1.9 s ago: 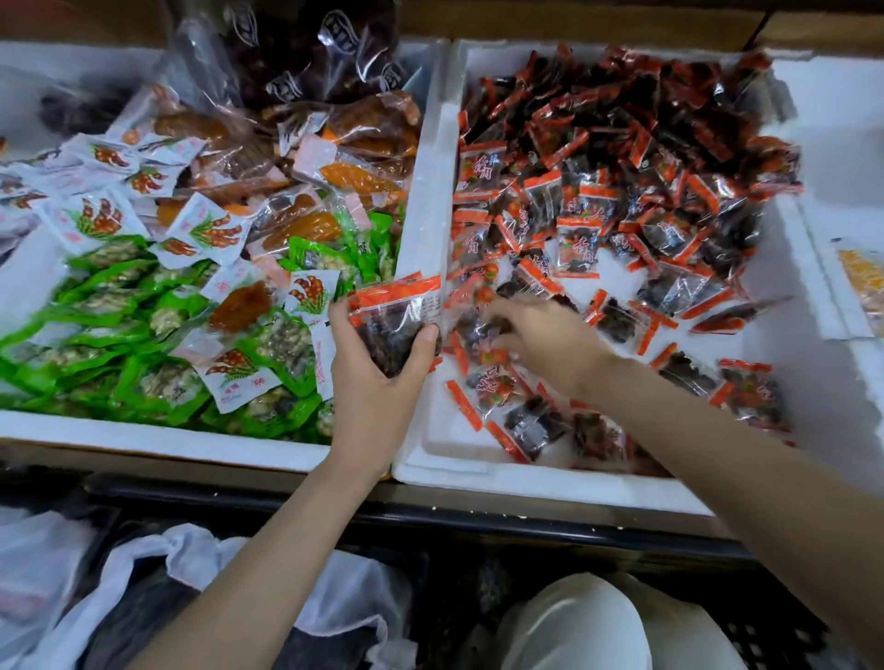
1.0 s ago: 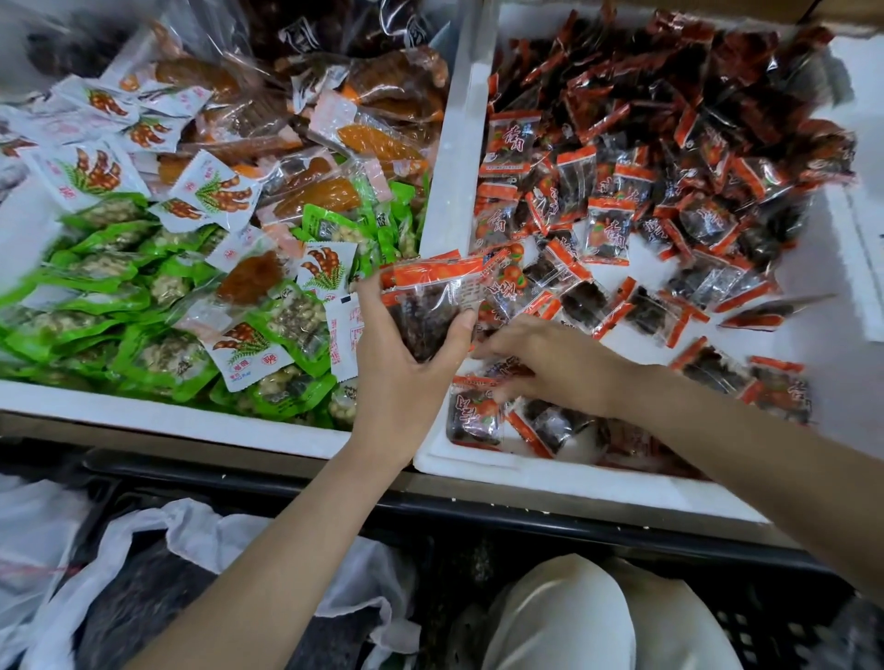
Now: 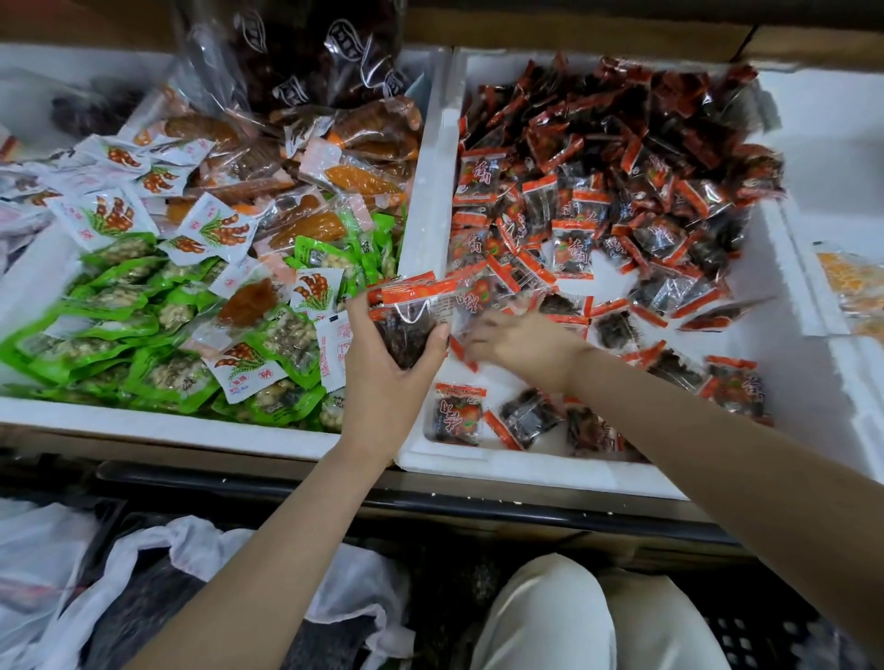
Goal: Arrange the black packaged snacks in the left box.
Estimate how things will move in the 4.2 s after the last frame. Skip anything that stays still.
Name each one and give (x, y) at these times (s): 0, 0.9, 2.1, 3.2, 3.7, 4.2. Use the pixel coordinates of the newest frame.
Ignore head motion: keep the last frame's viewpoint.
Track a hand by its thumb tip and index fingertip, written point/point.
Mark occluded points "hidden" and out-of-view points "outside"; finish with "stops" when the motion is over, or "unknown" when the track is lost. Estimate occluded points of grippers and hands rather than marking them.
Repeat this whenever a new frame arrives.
right hand: (506, 350)/(472, 359) (475, 370)/(483, 273) (568, 329)/(590, 286) (474, 296)/(484, 261) (491, 321)/(467, 282) (483, 260)/(471, 239)

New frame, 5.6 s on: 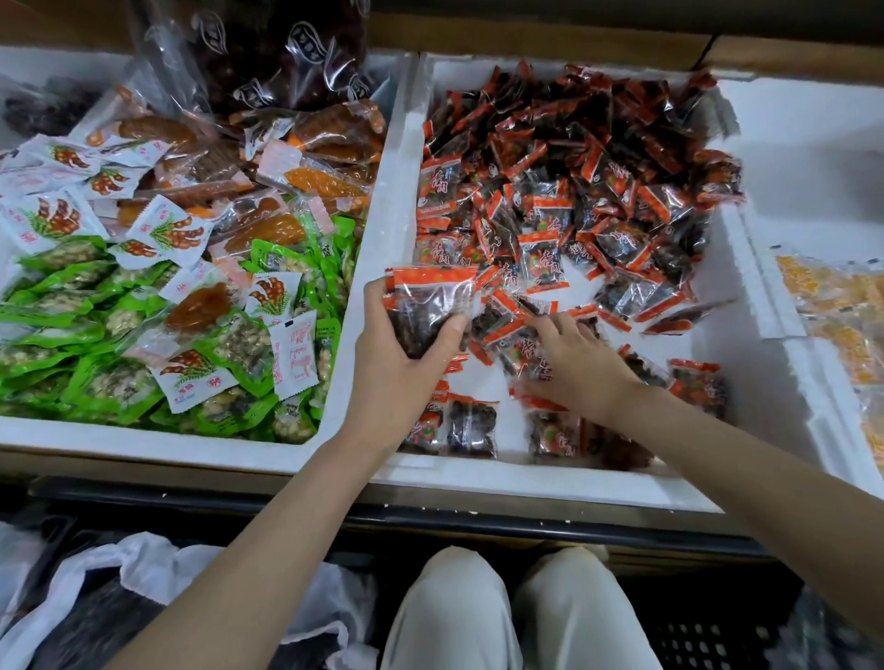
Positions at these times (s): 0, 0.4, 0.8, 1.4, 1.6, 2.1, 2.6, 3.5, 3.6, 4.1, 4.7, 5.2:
bunch of black snack packets: (430, 307) (483, 238) (438, 254) (428, 261) (418, 257) (438, 265) (412, 250) (415, 250) (418, 253) (459, 273) (503, 261) (495, 265)
black snack packet with printed label: (554, 432) (554, 432) (554, 432) (554, 432) (554, 432) (554, 432) (554, 432) (554, 432) (554, 432) (550, 430) (527, 432) (527, 432)
black snack packet with printed label: (522, 352) (516, 345) (520, 356) (478, 355) (472, 361) (482, 357) (482, 357) (475, 362) (475, 362) (483, 365) stops
black snack packet with printed label: hidden hidden hidden hidden hidden hidden (570, 368) hidden hidden hidden (543, 366) (560, 375)
left hand: (465, 315)/(426, 281) (507, 249)/(473, 214) (461, 265)/(429, 233) (452, 271)/(414, 238) (447, 265)/(408, 236) (464, 274)/(424, 242) (439, 258)/(403, 228) (439, 260)/(403, 230) (445, 262)/(411, 235) (484, 286)/(447, 250) (529, 269)/(488, 236) (522, 271)/(482, 237)
right hand: (517, 380)/(522, 320) (499, 358)/(505, 301) (513, 374)/(492, 324) (462, 357)/(473, 333) (464, 356)/(467, 325) (499, 333)/(503, 282) (514, 284)/(503, 265) (468, 393)/(469, 323) (468, 389)/(459, 325) (545, 446)/(530, 391) (515, 381)/(514, 367) (547, 394)/(573, 357)

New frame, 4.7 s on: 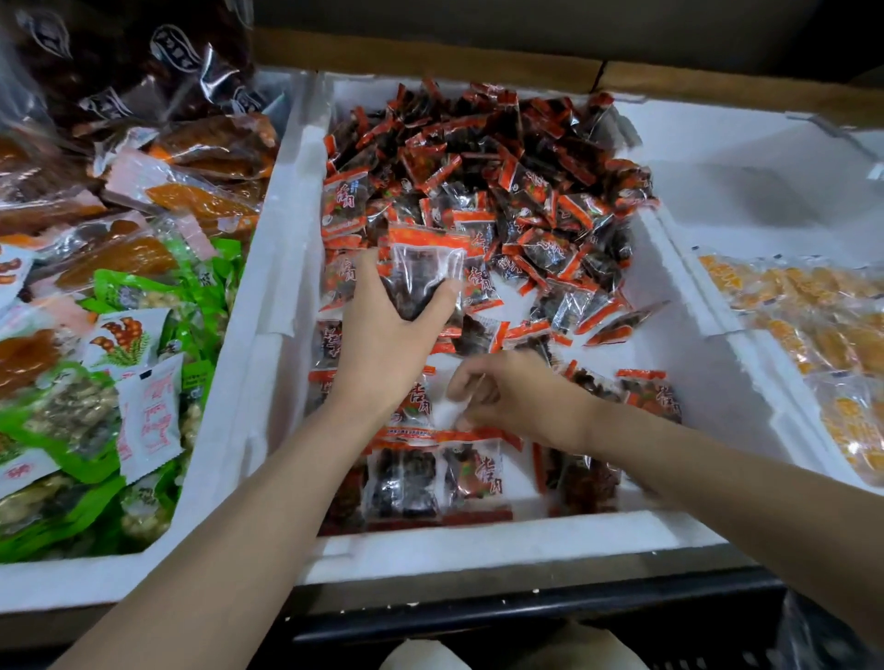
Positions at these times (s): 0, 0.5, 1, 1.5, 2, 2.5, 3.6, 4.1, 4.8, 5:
bunch of black snack packets: (423, 272) (414, 278) (416, 280) (422, 281) (446, 296) (451, 301) (454, 306) (468, 316) (522, 291) (535, 293)
black snack packet with orange edges: hidden hidden (548, 464) (548, 464) (548, 464) (548, 464) (540, 432) (534, 478) stops
black snack packet with orange edges: hidden hidden hidden hidden hidden hidden hidden (577, 387) (625, 351) (620, 465)
black snack packet with printed label: (483, 394) (505, 403) (455, 403) stops
black snack packet with printed label: (587, 479) (587, 479) (587, 479) (587, 479) (582, 468) (569, 385) (510, 402) stops
left hand: (453, 278)/(403, 245) (446, 282)/(397, 248) (443, 282)/(385, 249) (448, 291)/(403, 265) (473, 304)/(426, 276) (476, 311)/(431, 284) (477, 315)/(426, 279) (496, 324)/(455, 293) (553, 300)/(512, 272) (561, 304)/(518, 271)
right hand: (453, 416)/(450, 399) (493, 427)/(517, 380) (453, 380)/(451, 385) (441, 378)/(442, 356) (585, 491)/(545, 422) (555, 384)/(563, 375) (547, 405)/(552, 424) (575, 409)/(577, 390) (597, 350)/(605, 354) (587, 431)/(591, 427)

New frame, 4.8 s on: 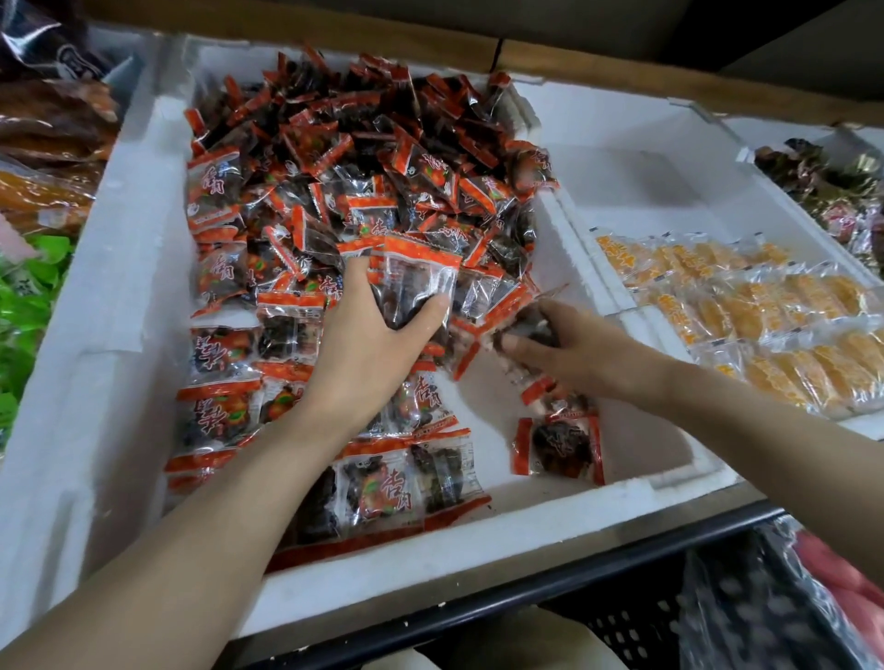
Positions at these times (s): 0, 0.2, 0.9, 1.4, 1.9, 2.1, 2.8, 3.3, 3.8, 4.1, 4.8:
bunch of black snack packets: (413, 282) (427, 283) (444, 296) (445, 294) (413, 275) (412, 273) (393, 273) (342, 261) (267, 248) (238, 229) (226, 216)
black snack packet with orange edges: (522, 338) (526, 454) (502, 457) stops
black snack packet with orange edges: (456, 349) hidden hidden hidden (458, 363) (457, 363) (462, 386) stops
black snack packet with orange edges: hidden hidden hidden hidden hidden hidden hidden (442, 209) (460, 301) (370, 337) (358, 330)
left hand: (445, 289)/(402, 260) (454, 294)/(409, 260) (472, 308)/(418, 267) (471, 307)/(420, 263) (440, 283)/(389, 248) (438, 282)/(389, 249) (422, 249)/(392, 249) (375, 248)/(353, 248) (268, 210)/(227, 225) (241, 192)/(196, 191) (224, 180)/(195, 184)
right hand: (498, 338)/(508, 342) (495, 422)/(501, 416) (530, 430)/(524, 408) (541, 412)/(543, 417) (452, 385)/(420, 327) (459, 392)/(433, 330) (403, 314)/(412, 295) (456, 237)/(457, 260) (443, 314)/(472, 313) (358, 346)/(368, 299) (337, 324)/(360, 312)

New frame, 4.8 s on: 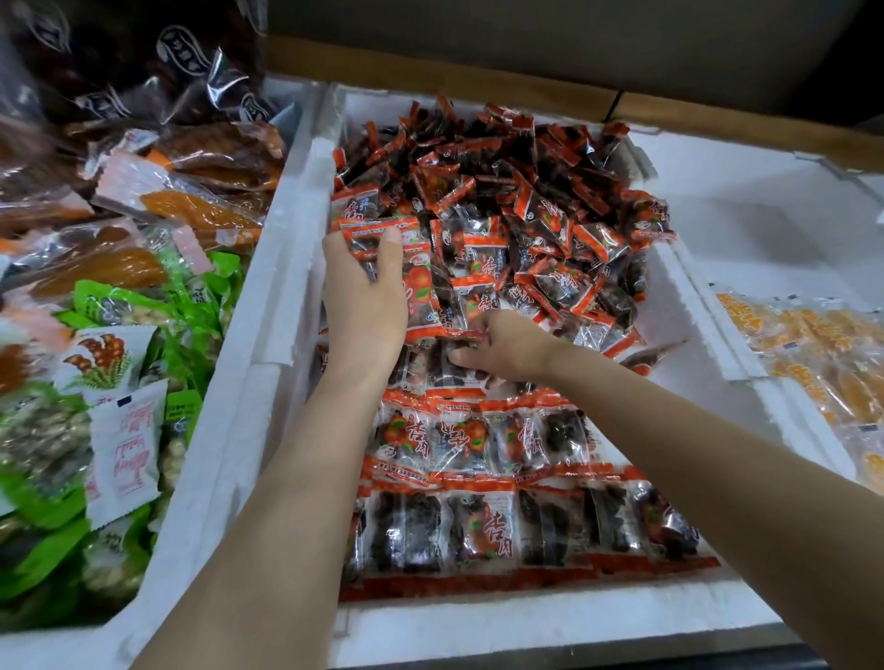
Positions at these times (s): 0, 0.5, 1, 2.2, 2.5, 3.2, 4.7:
bunch of black snack packets: (376, 249) (393, 261) (403, 270) hidden hidden hidden hidden
black snack packet with printed label: hidden hidden hidden (641, 408) (632, 418) (626, 429) (626, 429)
black snack packet with printed label: hidden hidden hidden (526, 352) (526, 368) (566, 357) hidden
left hand: (386, 219)/(351, 218) (413, 236)/(356, 220) (429, 245)/(379, 228) (501, 349)/(499, 316) (501, 345)/(496, 327) (578, 361)/(563, 326) (570, 358)/(570, 298)
right hand: (447, 355)/(466, 345) (495, 364)/(528, 318) (487, 344)/(529, 311) (635, 370)/(646, 386) (625, 386)/(623, 391) (563, 373)/(561, 303) (636, 333)/(663, 310)

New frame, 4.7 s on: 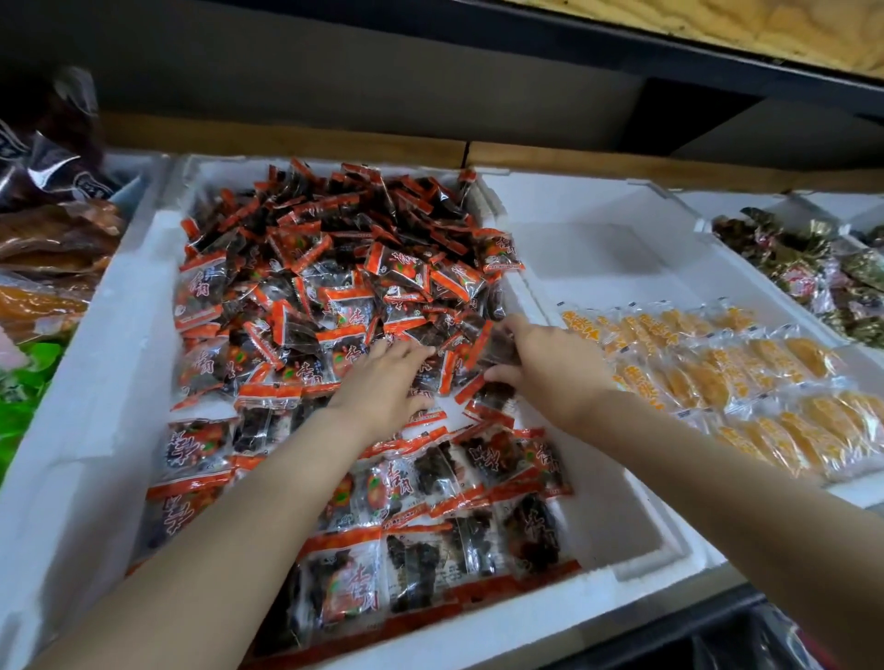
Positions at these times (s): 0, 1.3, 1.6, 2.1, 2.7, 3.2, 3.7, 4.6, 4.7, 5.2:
black snack packet with orange edges: (490, 351) (648, 380) (608, 366) (575, 362) (491, 389) hidden hidden hidden hidden hidden
black snack packet with printed label: hidden (525, 396) (528, 381) (505, 359) (393, 340) (377, 360) (339, 340) (358, 354) (356, 353) (377, 362)
left hand: (438, 391)/(434, 334) (593, 527)/(567, 487) (553, 422)/(541, 401) (501, 375)/(492, 372) (389, 343)/(381, 322) (401, 368)/(355, 347) (362, 347)/(318, 329) (378, 358)/(343, 333) (374, 360)/(340, 334) (403, 379)/(368, 374)
right hand: (481, 362)/(504, 338) (626, 392)/(652, 386) (607, 367)/(623, 388) (571, 364)/(577, 343) (516, 396)/(491, 384) (468, 382)/(426, 331) (468, 406)/(456, 380) (418, 437)/(390, 381) (434, 423)/(390, 371) (520, 398)/(484, 373)

